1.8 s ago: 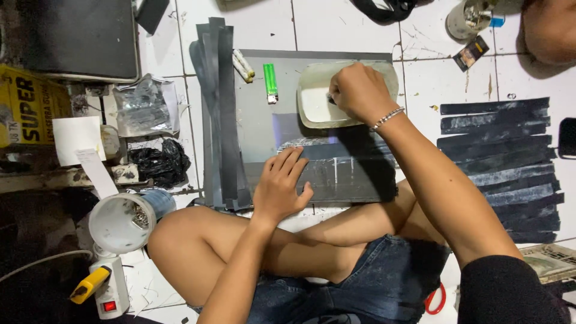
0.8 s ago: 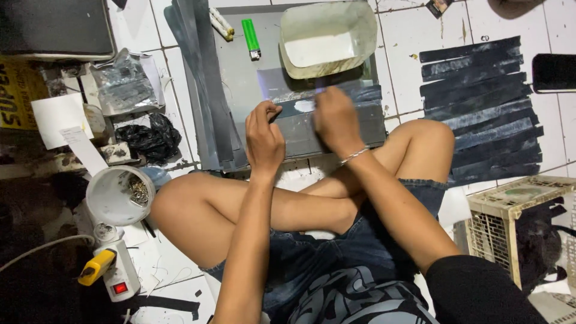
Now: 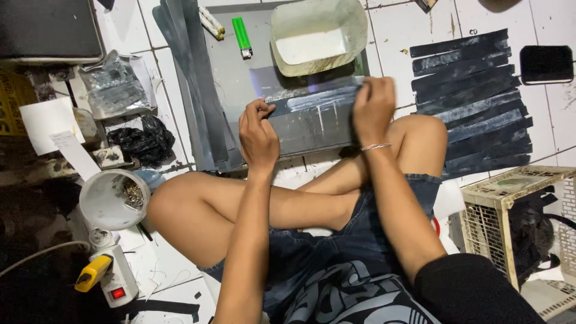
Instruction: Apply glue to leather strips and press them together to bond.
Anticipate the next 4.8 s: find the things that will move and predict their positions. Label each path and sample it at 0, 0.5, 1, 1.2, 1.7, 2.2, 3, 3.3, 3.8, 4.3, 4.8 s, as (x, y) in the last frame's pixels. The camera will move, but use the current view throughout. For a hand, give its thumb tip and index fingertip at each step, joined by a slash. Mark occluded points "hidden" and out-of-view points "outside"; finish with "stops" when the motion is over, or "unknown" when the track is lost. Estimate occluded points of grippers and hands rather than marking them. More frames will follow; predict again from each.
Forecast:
small dark glue applicator pad: (365, 83) (370, 86) (366, 82) hidden hidden hidden (307, 85) (336, 84) (380, 82) (382, 79) (408, 73)
long dark leather strip: (288, 105) (288, 105) (288, 105) (288, 105) (288, 105) (288, 105) (288, 105) (288, 105) (288, 105) (288, 105) (340, 90)
left hand: (259, 123)/(269, 110) (261, 122)/(270, 110) (265, 122)/(271, 110) (265, 120)/(271, 108) (266, 120)/(272, 105) (269, 119)/(275, 106) (265, 117)/(275, 106) (264, 117)/(274, 106) (266, 120)/(277, 107) (275, 122)/(288, 110) (345, 108)/(359, 83)
right hand: (366, 88)/(363, 83) (375, 88)/(374, 83) (371, 88)/(368, 83) (352, 90)/(347, 86) (311, 95)/(308, 97) (363, 83)/(355, 85) (310, 90)/(307, 87) (366, 76)/(364, 77) (384, 85)/(382, 85) (388, 75)/(386, 71) (416, 68)/(414, 63)

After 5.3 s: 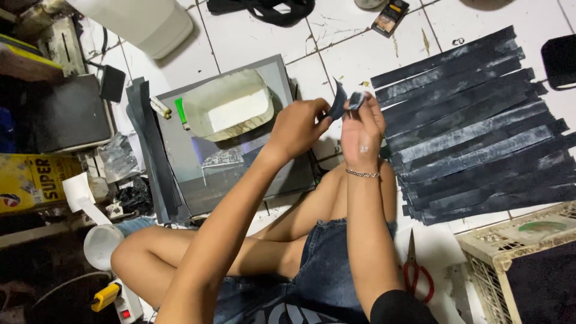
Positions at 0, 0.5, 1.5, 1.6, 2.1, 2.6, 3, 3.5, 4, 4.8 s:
small dark glue applicator pad: (356, 101) (362, 102) (293, 136) (291, 135) (294, 138) (314, 122) (230, 103) (234, 103) (272, 137) (279, 129)
long dark leather strip: (337, 104) (259, 130) (241, 150) (236, 146) (234, 151) (244, 147) stops
left hand: (328, 120)/(326, 116) (245, 133)/(241, 136) (199, 155)/(193, 160) (194, 155)/(185, 161) (198, 164)/(190, 178) (231, 168)/(227, 152) (232, 170)/(227, 155) (228, 167)/(216, 151) (231, 167)/(225, 152) (229, 167)/(226, 153)
right hand: (363, 99)/(363, 92) (371, 101)/(371, 95) (293, 133)/(292, 127) (294, 132)/(292, 126) (298, 135)/(296, 130) (318, 123)/(317, 112) (230, 100)/(228, 99) (231, 95)/(232, 92) (272, 132)/(271, 127) (284, 131)/(280, 129)

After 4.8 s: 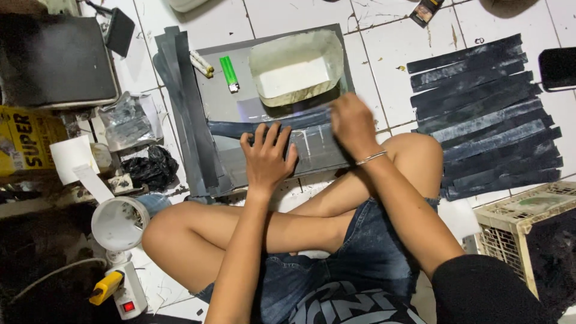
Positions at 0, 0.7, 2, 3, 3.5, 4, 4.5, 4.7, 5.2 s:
small dark glue applicator pad: (331, 107) (346, 109) (348, 104) (380, 105) (384, 100) (406, 106) (408, 95) (409, 91) (400, 89)
long dark leather strip: (281, 125) (281, 125) (281, 125) (281, 125) (281, 125) (300, 148) (539, 87) (528, 125) (461, 113)
left hand: (291, 142)/(289, 128) (293, 142)/(291, 128) (293, 140)/(293, 127) (290, 143)/(298, 135) (239, 151)/(241, 132) (291, 174)/(299, 149) outside outside (483, 148)/(478, 140)
right hand: (336, 110)/(334, 107) (349, 113)/(347, 111) (350, 107)/(348, 105) (383, 103)/(382, 99) (387, 98)/(386, 91) (410, 106)/(407, 102) (440, 90)/(422, 101) (414, 91)/(409, 89) (405, 87)/(402, 84)

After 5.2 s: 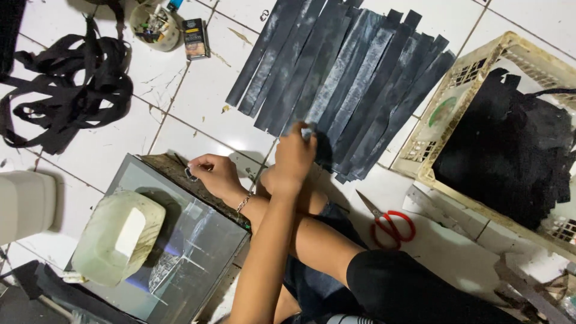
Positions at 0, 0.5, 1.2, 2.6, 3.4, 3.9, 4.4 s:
small dark glue applicator pad: (191, 173) (182, 198) (170, 289) (146, 252) (151, 254) (164, 294) (157, 271)
long dark leather strip: hidden hidden hidden outside outside (105, 307) (118, 307)
left hand: (313, 136)/(306, 130) (214, 245)/(224, 252) (176, 295)/(166, 292) outside outside (150, 288)/(150, 277) outside
right hand: (192, 169)/(191, 165) (183, 196)/(181, 190) (172, 290)/(162, 285) (148, 251)/(145, 249) (154, 251)/(149, 250) (166, 290)/(161, 287) (161, 272)/(158, 264)

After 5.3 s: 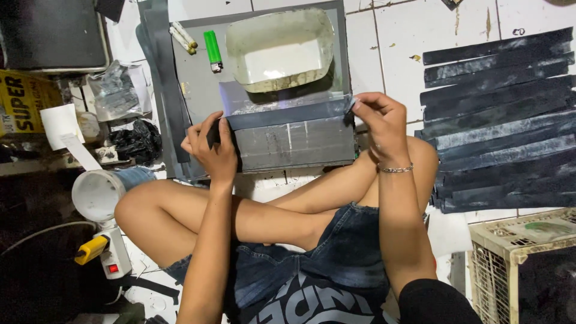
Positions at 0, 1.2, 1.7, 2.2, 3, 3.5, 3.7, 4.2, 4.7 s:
small dark glue applicator pad: (351, 104) (362, 105) (284, 55) (281, 57) (303, 108) (345, 104) (358, 98) (377, 99) (379, 95)
left hand: (225, 117)/(223, 113) (273, 135)/(272, 119) (267, 137)/(262, 116) (269, 137)/(261, 117) (272, 139)/(267, 119) (269, 139)/(265, 120) stops
right hand: (351, 105)/(352, 99) (370, 106)/(368, 97) (290, 50)/(287, 47) (278, 53)/(282, 49) (309, 109)/(307, 105) (347, 108)/(347, 104) (361, 102)/(359, 98) (380, 101)/(379, 96) (382, 98)/(380, 94)

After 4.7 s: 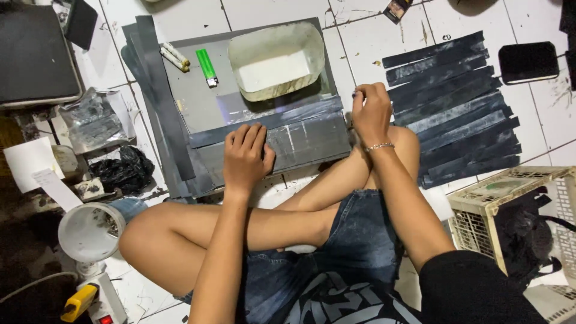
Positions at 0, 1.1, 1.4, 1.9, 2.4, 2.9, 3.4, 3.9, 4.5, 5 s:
small dark glue applicator pad: (356, 94) (349, 95) (348, 102) (340, 102) (337, 105) (335, 107) (333, 109) (335, 100) (293, 103) hidden
right hand: (359, 96)/(357, 93) (350, 92)/(348, 90) (350, 101)/(348, 100) (343, 103)/(339, 102) (339, 107)/(341, 112) (345, 101)/(343, 104) (336, 106)/(333, 107) (339, 96)/(335, 97) (297, 102)/(295, 101) (303, 117)/(300, 113)

